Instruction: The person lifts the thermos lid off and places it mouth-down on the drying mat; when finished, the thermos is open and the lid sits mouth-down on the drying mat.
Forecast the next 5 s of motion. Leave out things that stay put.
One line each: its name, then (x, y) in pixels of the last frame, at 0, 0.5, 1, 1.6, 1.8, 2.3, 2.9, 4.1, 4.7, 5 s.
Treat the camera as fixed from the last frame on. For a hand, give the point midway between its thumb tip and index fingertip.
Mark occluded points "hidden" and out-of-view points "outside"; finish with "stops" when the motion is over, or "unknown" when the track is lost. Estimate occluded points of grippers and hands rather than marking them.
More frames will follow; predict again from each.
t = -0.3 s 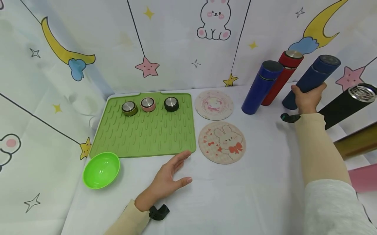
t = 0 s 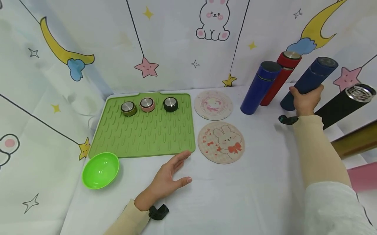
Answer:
navy thermos body: (302, 88) (293, 105) (269, 135) (232, 154) (227, 155) (227, 159) (227, 145) (229, 151) (230, 157) (232, 166)
navy lid with printed top: (325, 66) (313, 83) (288, 115) (231, 144) (220, 153) (211, 172) (211, 160) (213, 166) (214, 171) (216, 183)
left hand: (191, 167) (194, 169) (199, 164) (217, 149) (219, 156) (219, 169) (218, 157) (218, 165) (221, 171) (222, 182)
right hand: (306, 82) (295, 99) (268, 131) (227, 151) (222, 154) (218, 159) (223, 145) (221, 153) (219, 158) (218, 168)

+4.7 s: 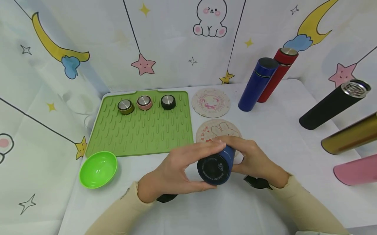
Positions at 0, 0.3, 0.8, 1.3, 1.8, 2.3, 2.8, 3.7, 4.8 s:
navy thermos body: (229, 154) (231, 163) (230, 146) (231, 147) (234, 144) (259, 126) (283, 113) (301, 99) (303, 94)
navy lid with printed top: (214, 168) (216, 180) (215, 159) (215, 159) (188, 142) (158, 126) (142, 127) (130, 127) (126, 127)
left hand: (221, 168) (222, 179) (220, 158) (220, 158) (192, 139) (160, 124) (142, 124) (128, 124) (124, 124)
right hand: (218, 156) (217, 165) (222, 147) (223, 147) (231, 141) (255, 125) (279, 110) (301, 95) (309, 93)

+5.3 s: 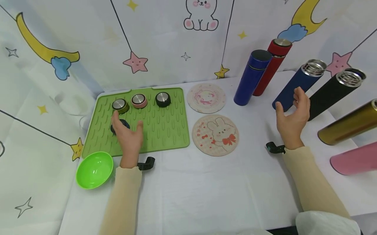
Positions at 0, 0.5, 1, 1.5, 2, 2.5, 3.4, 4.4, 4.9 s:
red thermos body: (269, 73) (269, 73) (272, 70) (272, 70) (271, 80) (274, 93) (237, 131) (225, 138) (218, 142)
red lid with steel top: (280, 47) (280, 47) (281, 47) (282, 49) (284, 57) (291, 69) (252, 110) (199, 166) (197, 151)
left hand: (128, 116) (156, 126) (175, 146) (178, 150) unknown
right hand: (290, 93) (278, 74) (271, 66) (269, 67) (272, 75) (274, 88) (239, 131) (209, 157) (213, 142)

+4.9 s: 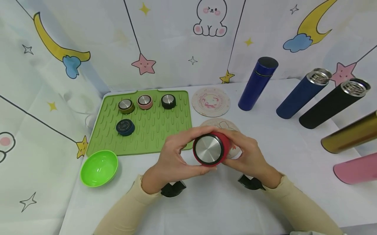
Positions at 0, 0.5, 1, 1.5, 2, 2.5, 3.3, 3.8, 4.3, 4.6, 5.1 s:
red thermos body: (225, 144) (230, 150) (228, 162) (225, 142) (227, 153) (227, 155) (226, 141) (236, 137) (262, 126) (280, 120) (303, 115)
red lid with steel top: (209, 149) (214, 154) (213, 173) (209, 150) (214, 164) (214, 168) (210, 152) (195, 136) (182, 127) (174, 124) (174, 121)
left hand: (217, 149) (218, 157) (219, 172) (216, 150) (219, 165) (220, 169) (217, 151) (201, 136) (187, 125) (179, 122) (178, 119)
right hand: (219, 144) (218, 151) (215, 162) (220, 142) (217, 155) (216, 156) (219, 142) (235, 139) (261, 128) (279, 120) (303, 112)

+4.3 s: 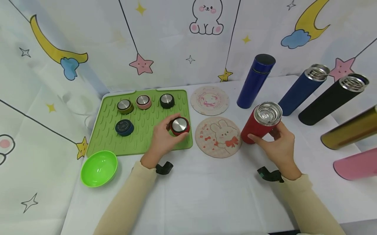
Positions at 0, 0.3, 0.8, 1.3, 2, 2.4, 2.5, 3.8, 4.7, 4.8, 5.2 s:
red thermos body: (259, 124) (277, 117) (299, 111) (308, 110) stops
red lid with steel top: (180, 126) (172, 123) stops
glossy royal blue thermos body: (253, 86) (253, 86) (253, 86) (253, 86) (253, 86) (253, 86) (253, 86) (252, 87) (233, 134) (228, 144) (225, 143)
royal blue lid with glossy black top: (264, 63) (264, 63) (264, 63) (264, 63) (264, 63) (264, 63) (264, 63) (264, 64) (248, 118) (240, 128) (208, 160)
left hand: (185, 124) (177, 121) (176, 118) (176, 119) (175, 119) (174, 120) (174, 125) (183, 152) (210, 139) (214, 139) (220, 157)
right hand: (259, 125) (277, 117) (302, 109) (310, 108) (315, 114) (305, 127) (289, 125) (253, 85) (236, 133) (230, 140) (214, 163)

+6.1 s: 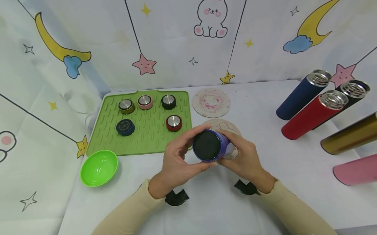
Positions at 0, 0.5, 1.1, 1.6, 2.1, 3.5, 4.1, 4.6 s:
glossy royal blue thermos body: (223, 144) (224, 148) (225, 153) hidden hidden (222, 147) (252, 142) (278, 136)
royal blue lid with glossy black top: (208, 146) (209, 168) (212, 162) (212, 168) (213, 178) (196, 149) (164, 134) (152, 126)
left hand: (212, 147) (219, 167) (218, 163) (220, 171) (217, 177) (198, 148) (165, 132) (153, 122)
right hand: (217, 147) (213, 166) (216, 157) (214, 166) (215, 174) (220, 151) (248, 144) (274, 141)

